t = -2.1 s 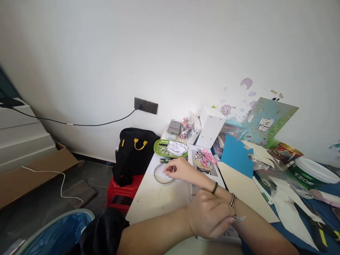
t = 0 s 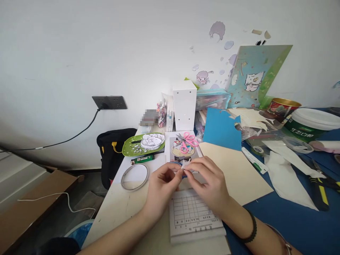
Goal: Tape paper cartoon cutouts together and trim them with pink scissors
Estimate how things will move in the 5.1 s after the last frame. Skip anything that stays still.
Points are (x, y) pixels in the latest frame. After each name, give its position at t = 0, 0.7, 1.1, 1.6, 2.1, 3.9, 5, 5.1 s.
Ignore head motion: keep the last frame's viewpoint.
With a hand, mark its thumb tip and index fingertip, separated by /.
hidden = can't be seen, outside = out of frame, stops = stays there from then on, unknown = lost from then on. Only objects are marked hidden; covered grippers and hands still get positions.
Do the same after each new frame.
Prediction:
small blue paper cutout with white backing: (184, 166) (183, 167) (183, 166) (183, 167) (183, 167) hidden (178, 162) (179, 161)
left hand: (184, 169)/(183, 172) (179, 171)/(183, 172) (179, 172)/(183, 172) (179, 173)/(183, 172) (179, 173)/(182, 173) (183, 216)/(197, 216) (176, 164)/(176, 170) (175, 163)/(174, 167)
right hand: (191, 169)/(185, 172) (189, 167)/(183, 169) (189, 167)/(183, 170) (188, 168)/(183, 170) (188, 169)/(183, 171) (134, 175)/(135, 184) (181, 164)/(180, 165) (181, 162)/(181, 165)

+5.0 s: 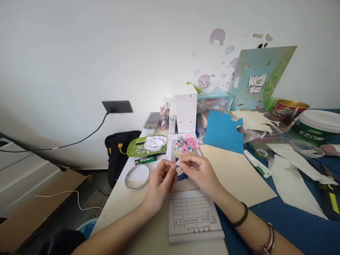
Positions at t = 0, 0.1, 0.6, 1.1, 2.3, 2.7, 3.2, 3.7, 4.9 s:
left hand: (176, 165)/(176, 171) (175, 164)/(174, 168) (179, 168)/(180, 164) (178, 167)/(180, 164) (177, 166)/(179, 167) (178, 167)/(179, 167) (177, 166)/(179, 167) (170, 163)/(171, 165) (177, 133)/(193, 137)
right hand: (181, 165)/(180, 166) (181, 164)/(181, 166) (183, 159)/(181, 163) (181, 161)/(180, 166) (181, 164)/(180, 168) (180, 164)/(179, 168) (180, 165)/(179, 168) (181, 164)/(180, 168) (193, 157)/(187, 159)

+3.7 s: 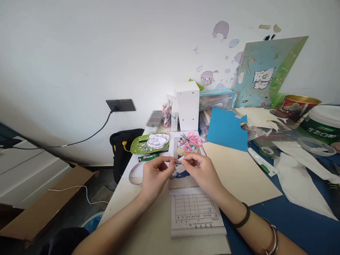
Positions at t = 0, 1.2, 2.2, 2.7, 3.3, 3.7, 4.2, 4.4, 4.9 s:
small blue paper cutout with white backing: (180, 159) hidden (147, 133) (135, 132) hidden hidden hidden hidden hidden
tiny paper cutout piece: hidden hidden hidden hidden hidden hidden (189, 152) (190, 150) (194, 147)
left hand: (172, 160)/(173, 162) (179, 130)/(194, 135) (139, 100)/(157, 104) (140, 99)/(150, 108) (172, 123)/(177, 131) (180, 151)/(182, 143) (177, 149)/(181, 153) (180, 150)/(183, 158) (194, 146)/(195, 156)
right hand: (183, 161)/(182, 165) (194, 154)/(188, 156) (200, 153)/(196, 157) (193, 160)/(189, 160) (194, 158)/(187, 156) (193, 156)/(187, 155) (191, 153)/(188, 155) (191, 152)/(189, 154) (199, 149)/(194, 151)

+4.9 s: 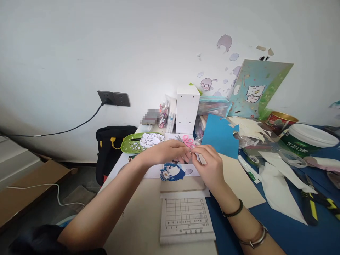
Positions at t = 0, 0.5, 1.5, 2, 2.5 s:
left hand: (193, 149)/(192, 160) (195, 156)/(193, 160) (189, 161)/(188, 165) (192, 157)/(192, 160) (191, 154)/(190, 159)

